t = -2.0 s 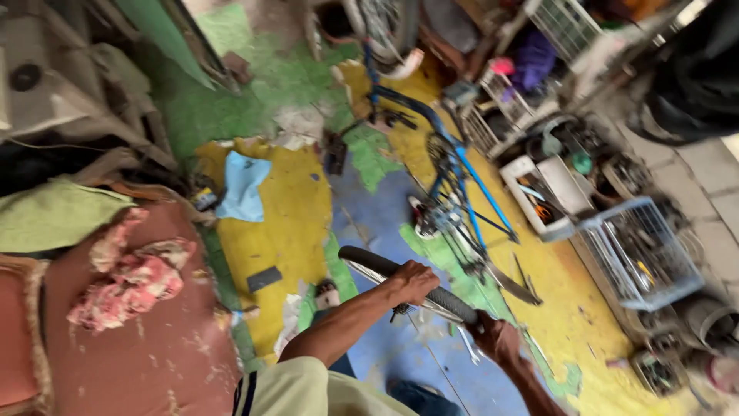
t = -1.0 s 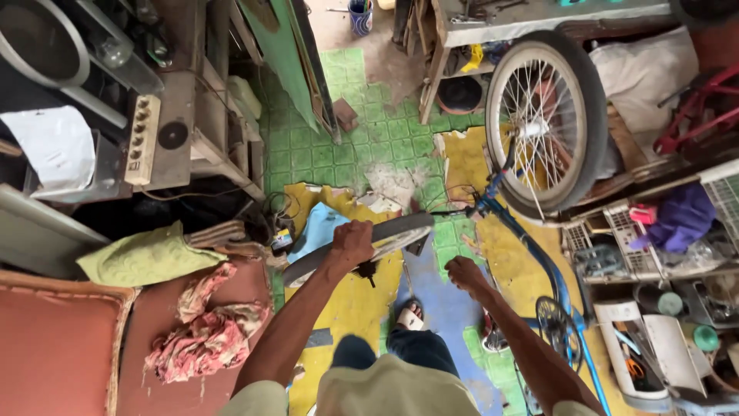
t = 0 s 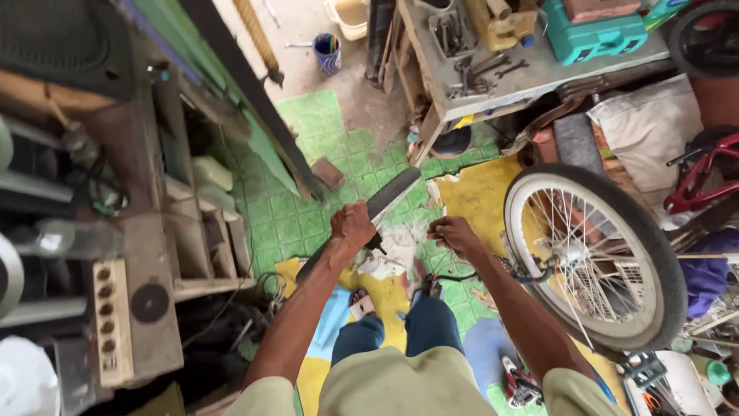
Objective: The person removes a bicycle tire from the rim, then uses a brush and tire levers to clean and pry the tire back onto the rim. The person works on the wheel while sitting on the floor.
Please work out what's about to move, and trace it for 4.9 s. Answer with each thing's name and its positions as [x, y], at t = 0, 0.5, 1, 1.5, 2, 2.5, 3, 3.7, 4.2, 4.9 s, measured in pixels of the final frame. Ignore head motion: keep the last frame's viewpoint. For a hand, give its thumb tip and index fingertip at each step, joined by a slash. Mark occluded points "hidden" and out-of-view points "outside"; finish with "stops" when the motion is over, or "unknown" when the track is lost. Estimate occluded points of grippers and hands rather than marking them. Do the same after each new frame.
bicycle wheel with sprocket cluster: [360, 226] [362, 158] [355, 79] [347, 75] [364, 65] [355, 62] [352, 66] [373, 57] stops
left hand: [364, 223]/[363, 213] [352, 150]/[350, 145] [351, 80]/[338, 77] [336, 66]/[331, 63] [352, 58]/[346, 56] [347, 63]/[344, 58] [345, 68]/[341, 64] [363, 57]/[358, 54] stops
right hand: [433, 223]/[427, 225] [439, 133]/[435, 143] [446, 77]/[441, 85] [446, 74]/[441, 78] [446, 50]/[442, 52] [448, 18]/[445, 23] [445, 32]/[443, 31] [452, 41]/[447, 34] [467, 39]/[466, 33] [503, 72]/[503, 66]

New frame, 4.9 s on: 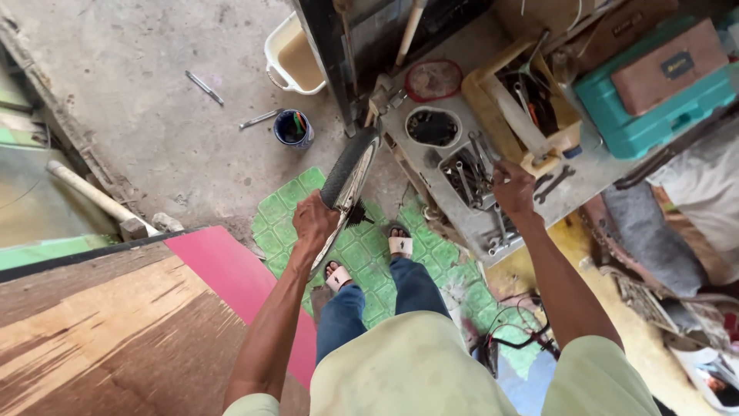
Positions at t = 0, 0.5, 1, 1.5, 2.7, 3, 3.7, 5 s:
bicycle wheel with sprocket cluster: [343, 202] [330, 221] [333, 232] [340, 239] [323, 249] [313, 247] [315, 254] [280, 226]
left hand: [330, 207]/[326, 201] [316, 226]/[311, 216] [323, 239]/[314, 231] [331, 245]/[321, 237] [318, 260]/[307, 252] [306, 260]/[300, 252] [299, 266]/[295, 260] [267, 236]/[261, 231]
right hand: [497, 168]/[495, 159] [433, 208]/[429, 201] [367, 246]/[369, 233] [376, 246]/[376, 243] [378, 244]/[378, 234] [394, 242]/[393, 238] [395, 260]/[395, 254] [366, 236]/[367, 230]

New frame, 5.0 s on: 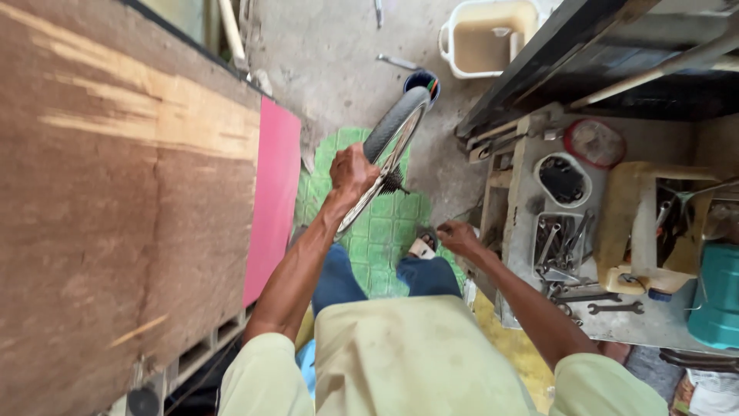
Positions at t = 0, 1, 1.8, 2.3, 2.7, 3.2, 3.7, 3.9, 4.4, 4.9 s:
bicycle wheel with sprocket cluster: [383, 165] [353, 79] outside outside outside outside outside outside outside outside
left hand: [367, 164]/[364, 157] [342, 70]/[343, 64] outside outside outside outside outside outside outside outside
right hand: [434, 230]/[436, 226] [404, 123]/[411, 120] outside outside outside outside [418, 2]/[426, 8] [423, 10]/[432, 14] [440, 9]/[447, 9] [430, 48]/[437, 51]

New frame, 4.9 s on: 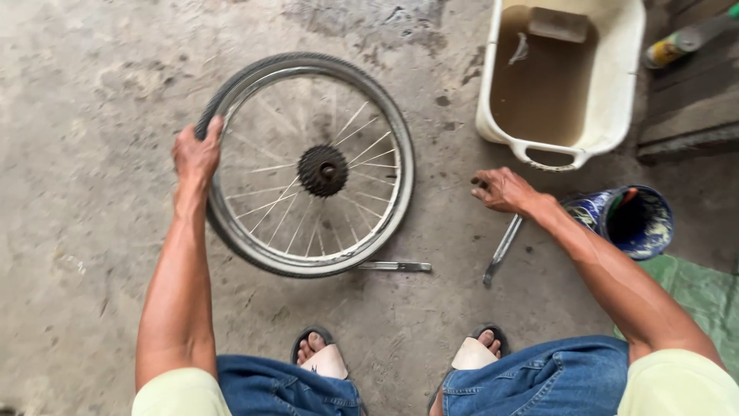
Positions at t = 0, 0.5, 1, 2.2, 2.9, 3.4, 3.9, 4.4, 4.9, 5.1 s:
bicycle wheel with sprocket cluster: [314, 165] [316, 163] [327, 153] [322, 158] [324, 158] [326, 156] [323, 156] [320, 161] [323, 161] [319, 166]
green-handled brush: [618, 202] hidden hidden [674, 203] [441, 153] [424, 199] [437, 163] [421, 199] [435, 183] [433, 183]
left hand: [220, 112]/[207, 125] [236, 105]/[223, 105] [336, 92]/[312, 71] [413, 217]/[402, 196] [405, 231]/[396, 205] [396, 218]/[393, 213] [398, 226]/[393, 212] [397, 228]/[393, 199] [393, 221]/[396, 212] [396, 212]/[392, 212]
right hand: [472, 191]/[472, 179] [630, 182]/[636, 187] [623, 206]/[634, 212] [675, 195]/[660, 201] [428, 152]/[428, 151] [416, 192]/[413, 193] [426, 164]/[421, 166] [413, 196]/[408, 195] [420, 184]/[418, 183] [422, 183]/[418, 183]

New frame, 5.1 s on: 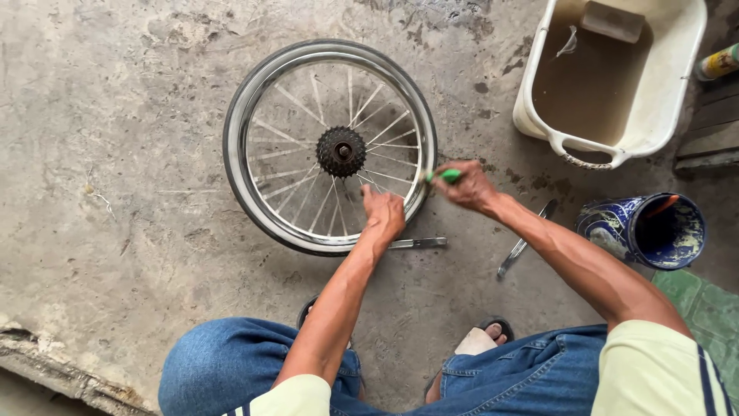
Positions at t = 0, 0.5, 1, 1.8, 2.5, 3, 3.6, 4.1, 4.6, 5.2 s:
green-handled brush: [442, 176] [431, 190] [444, 173] [669, 219] [454, 163] [459, 136] [461, 148] [457, 134] [449, 151] [445, 145]
left hand: [403, 203]/[399, 202] [416, 217]/[401, 200] [399, 201]/[399, 202] [421, 175]/[412, 152] [418, 159]/[422, 156] [405, 198]/[401, 196] [430, 195]/[419, 175] [407, 220]/[402, 208] [414, 199]/[403, 187] [389, 209]/[382, 205]
right hand: [432, 175]/[428, 175] [419, 187]/[417, 185] [431, 177]/[427, 170] [642, 218]/[646, 222] [443, 157]/[444, 168] [445, 130]/[452, 139] [444, 143]/[452, 150] [440, 129]/[443, 126] [435, 145]/[436, 148] [429, 142]/[432, 141]

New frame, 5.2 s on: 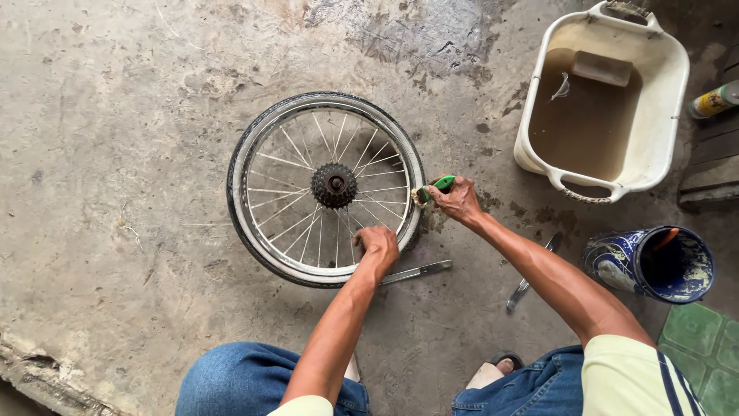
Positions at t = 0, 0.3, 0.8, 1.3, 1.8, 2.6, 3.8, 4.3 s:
green-handled brush: [434, 188] [433, 188] [430, 182] [423, 164] [424, 193] [697, 254] [653, 243] [653, 243]
metal tire lever: [415, 273] [415, 273] [415, 273] [415, 273] [415, 273] [415, 273] [431, 272] [491, 247]
left hand: [388, 246]/[382, 242] [412, 238]/[399, 221] [382, 251]/[381, 244] [386, 250]/[383, 245] [387, 252]/[383, 244] [386, 258]/[386, 246] [368, 216]/[353, 206] [383, 220]/[365, 207]
right hand: [422, 185]/[425, 183] [423, 183]/[425, 183] [416, 177]/[419, 176] [414, 162]/[417, 151] [415, 199]/[414, 190] [672, 255]/[682, 257] [467, 267]/[469, 260] [496, 236]/[503, 233]

